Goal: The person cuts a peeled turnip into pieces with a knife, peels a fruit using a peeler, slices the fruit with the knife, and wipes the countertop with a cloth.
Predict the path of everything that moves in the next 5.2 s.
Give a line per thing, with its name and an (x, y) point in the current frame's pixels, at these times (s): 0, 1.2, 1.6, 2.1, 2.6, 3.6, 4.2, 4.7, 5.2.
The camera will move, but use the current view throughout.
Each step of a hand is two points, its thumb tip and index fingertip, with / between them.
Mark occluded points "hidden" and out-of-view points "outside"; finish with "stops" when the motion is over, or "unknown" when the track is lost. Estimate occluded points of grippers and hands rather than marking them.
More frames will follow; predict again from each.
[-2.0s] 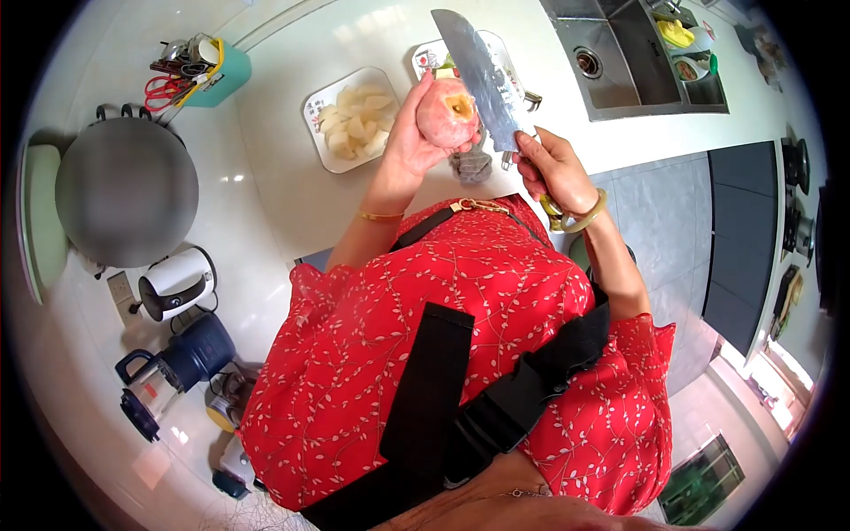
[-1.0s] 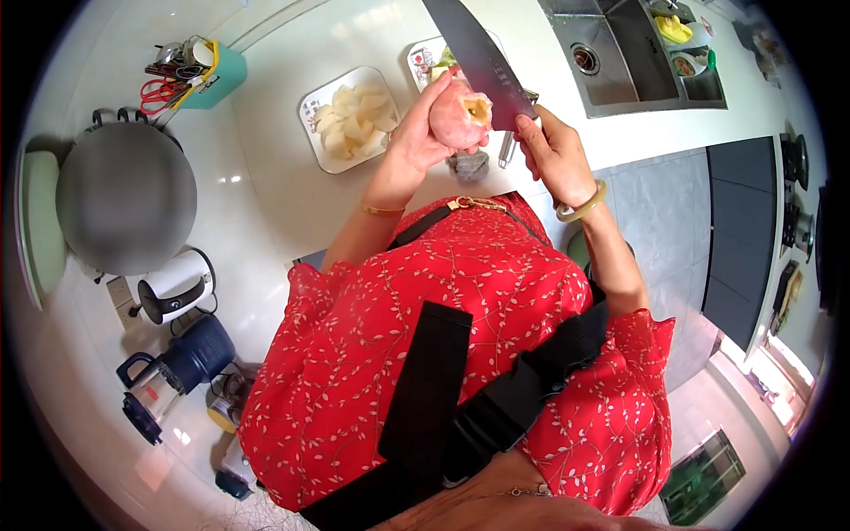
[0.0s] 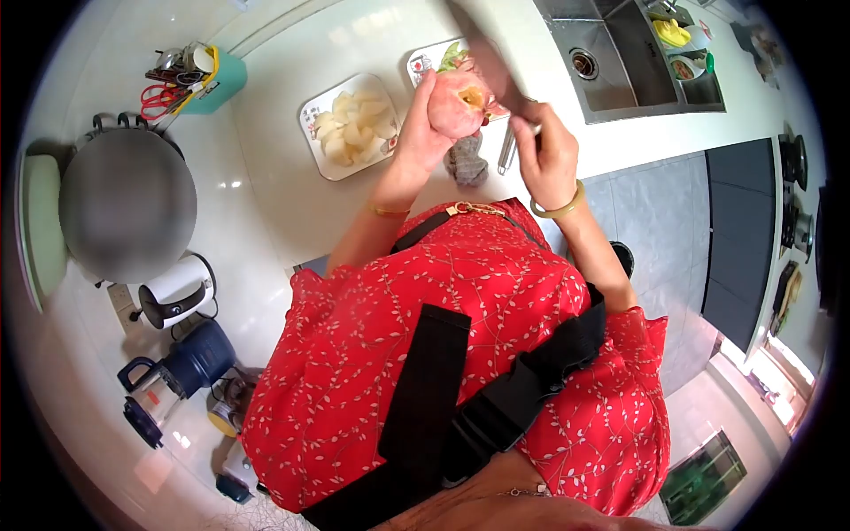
kitchen knife with yellow-green handle: (502, 80) (491, 74) (504, 78) (502, 76) (494, 77) (479, 78) (474, 86) (418, 124) (412, 145)
peeled pink peach: (457, 104) (468, 106) (452, 99) (427, 92) (421, 89) (411, 105) (404, 111) (391, 118) (376, 139)
left hand: (423, 71)/(471, 74) (429, 83)/(468, 76) (417, 84)/(460, 79) (384, 77)/(442, 76) (370, 79)/(431, 71) (384, 95)/(415, 81) (384, 107)/(403, 88) (381, 119)/(390, 98) (376, 140)/(377, 123)
right hand: (512, 123)/(519, 113) (507, 114)/(503, 82) (504, 99)/(507, 77) (499, 88)/(495, 82) (493, 93)/(496, 83) (488, 109)/(488, 89) (488, 114)/(499, 93) (447, 148)/(446, 137) (439, 162)/(433, 151)

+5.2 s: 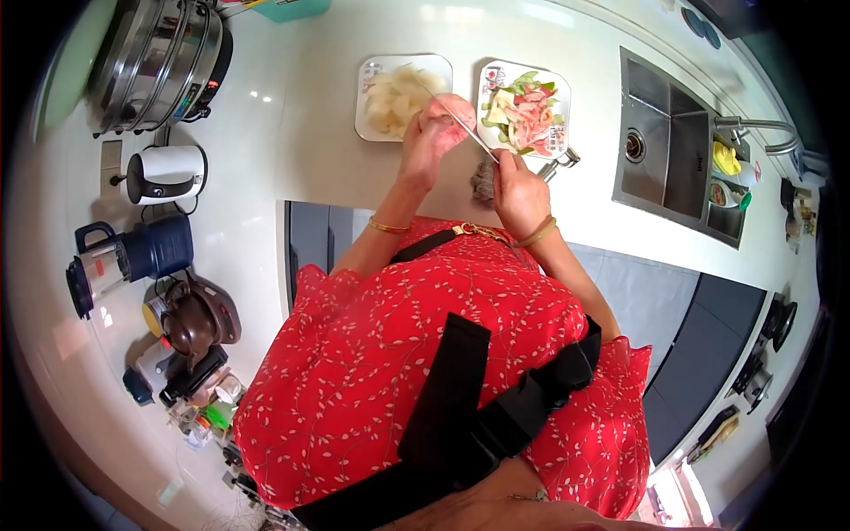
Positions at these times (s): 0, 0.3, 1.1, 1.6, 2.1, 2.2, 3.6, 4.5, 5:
kitchen knife with yellow-green handle: (481, 143) (463, 141) (494, 130) (499, 132) (491, 122) (493, 122) (493, 115) (501, 130) (511, 132)
peeled pink peach: (449, 119) (436, 121) (476, 109) (484, 116) (481, 116) (481, 115) (478, 114) (461, 94) (469, 83)
left hand: (449, 120)/(457, 104) (435, 122)/(435, 108) (475, 105)/(488, 101) (490, 117)/(494, 107) (491, 117)/(498, 118) (490, 114)/(498, 115) (488, 111)/(495, 113) (470, 86)/(470, 86) (481, 70)/(473, 73)
right hand: (498, 171)/(498, 159) (479, 168)/(482, 162) (500, 152)/(507, 149) (501, 158)/(507, 156) (496, 149)/(510, 127) (495, 148)/(509, 124) (494, 145)/(507, 122) (499, 141)/(495, 139) (515, 146)/(509, 141)

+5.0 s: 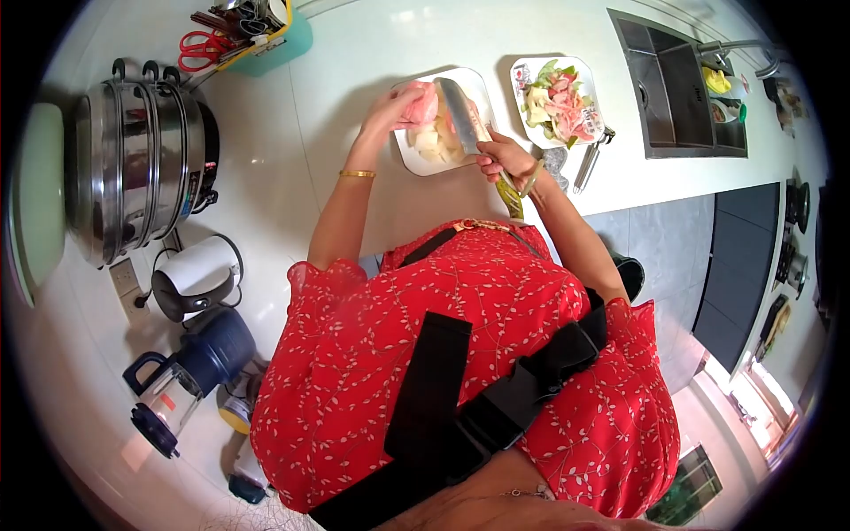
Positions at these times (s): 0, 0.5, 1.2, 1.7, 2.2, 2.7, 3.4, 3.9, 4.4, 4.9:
kitchen knife with yellow-green handle: (471, 134) (480, 137) (517, 133) (564, 125) (503, 134) (453, 118) (469, 127) (449, 126) (455, 133) (494, 113)
metal peeler: (591, 157) (591, 157) (591, 157) (591, 157) (591, 157) (592, 155) (645, 125) (518, 186) (514, 168) (514, 168)
gray cloth: (552, 167) (552, 167) (552, 167) (552, 167) (552, 167) (552, 167) (552, 167) (552, 167) (551, 163) (608, 126)
left hand: (421, 90)/(418, 94) (423, 82)/(409, 92) (414, 94)/(402, 94) (411, 106)/(412, 104) (500, 147)/(501, 163) (446, 127)/(459, 136) (478, 141)/(481, 144) (463, 140)/(463, 142) (465, 149)/(466, 153) (510, 132)/(505, 126)
right hand: (479, 146)/(473, 143) (487, 150)/(484, 147) (514, 155)/(523, 142) (555, 160)/(567, 144) (504, 175)/(514, 163) (580, 173)/(593, 173) (631, 143)/(635, 153) (521, 216)/(534, 211) (533, 186)/(539, 163) (608, 138)/(597, 130)

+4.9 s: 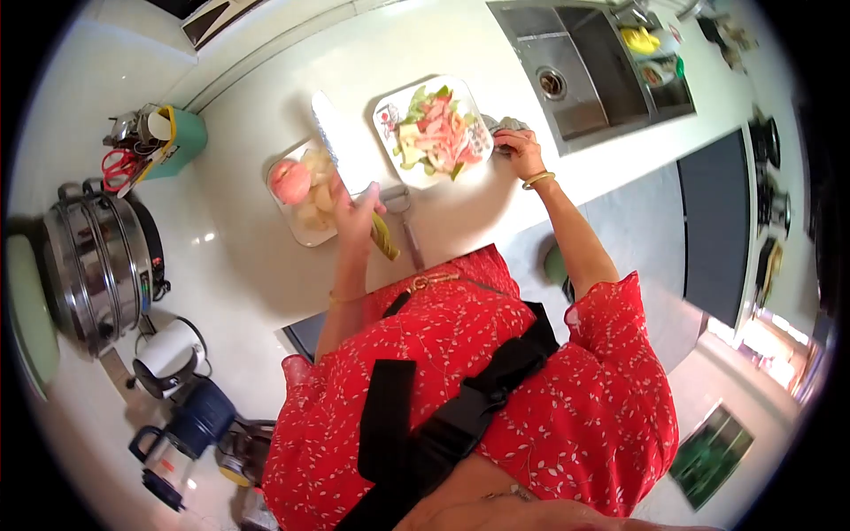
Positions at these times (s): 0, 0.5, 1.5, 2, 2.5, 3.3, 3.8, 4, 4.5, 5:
kitchen knife with yellow-green handle: (353, 170) (365, 165) (393, 139) (362, 149) (358, 176) (393, 185) (421, 161) (423, 157) (417, 161) (402, 168)
gray cloth: (507, 133) (414, 42) (555, 105) (449, 15) (372, 85) (488, 184) (559, 142) (592, 134) (608, 99) outside
left hand: (374, 186)/(370, 178) (388, 170)/(385, 173) (416, 144)/(410, 145) (387, 151)/(380, 154) (383, 178)/(383, 180) (409, 194)/(406, 192) (435, 169)/(432, 169) (435, 164)/(432, 165) (426, 166)/(425, 165) (419, 176)/(418, 173)
right hand: (512, 145)/(495, 140) (435, 55)/(414, 57) (555, 137)/(540, 127) (461, 14)/(450, 3) (378, 82)/(374, 91) (477, 208)/(468, 188) (544, 164)/(542, 144) (577, 150)/(579, 134) (592, 98)/(599, 91) outside

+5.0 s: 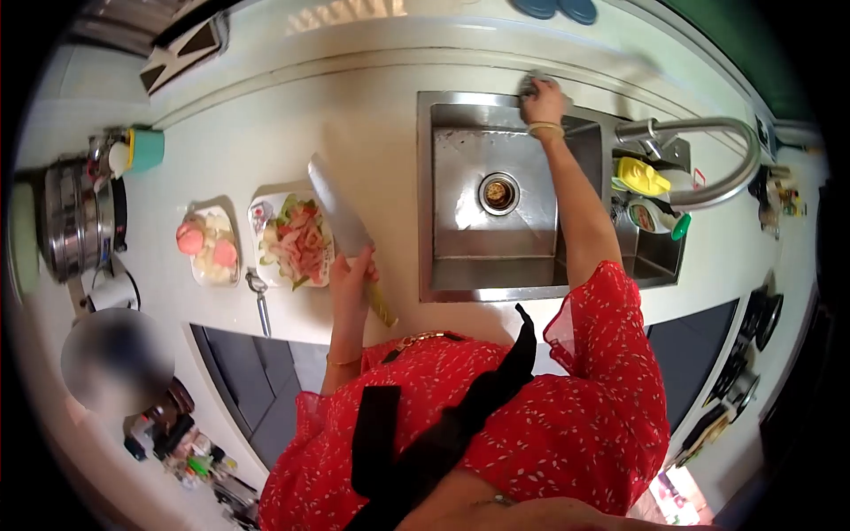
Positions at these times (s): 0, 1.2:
kitchen knife with yellow-green handle: (352, 236) (308, 243)
gray cloth: (537, 88) (353, 231)
left hand: (366, 249)/(366, 246) (317, 268)/(324, 253)
right hand: (532, 95)/(533, 80) (326, 314)/(332, 303)

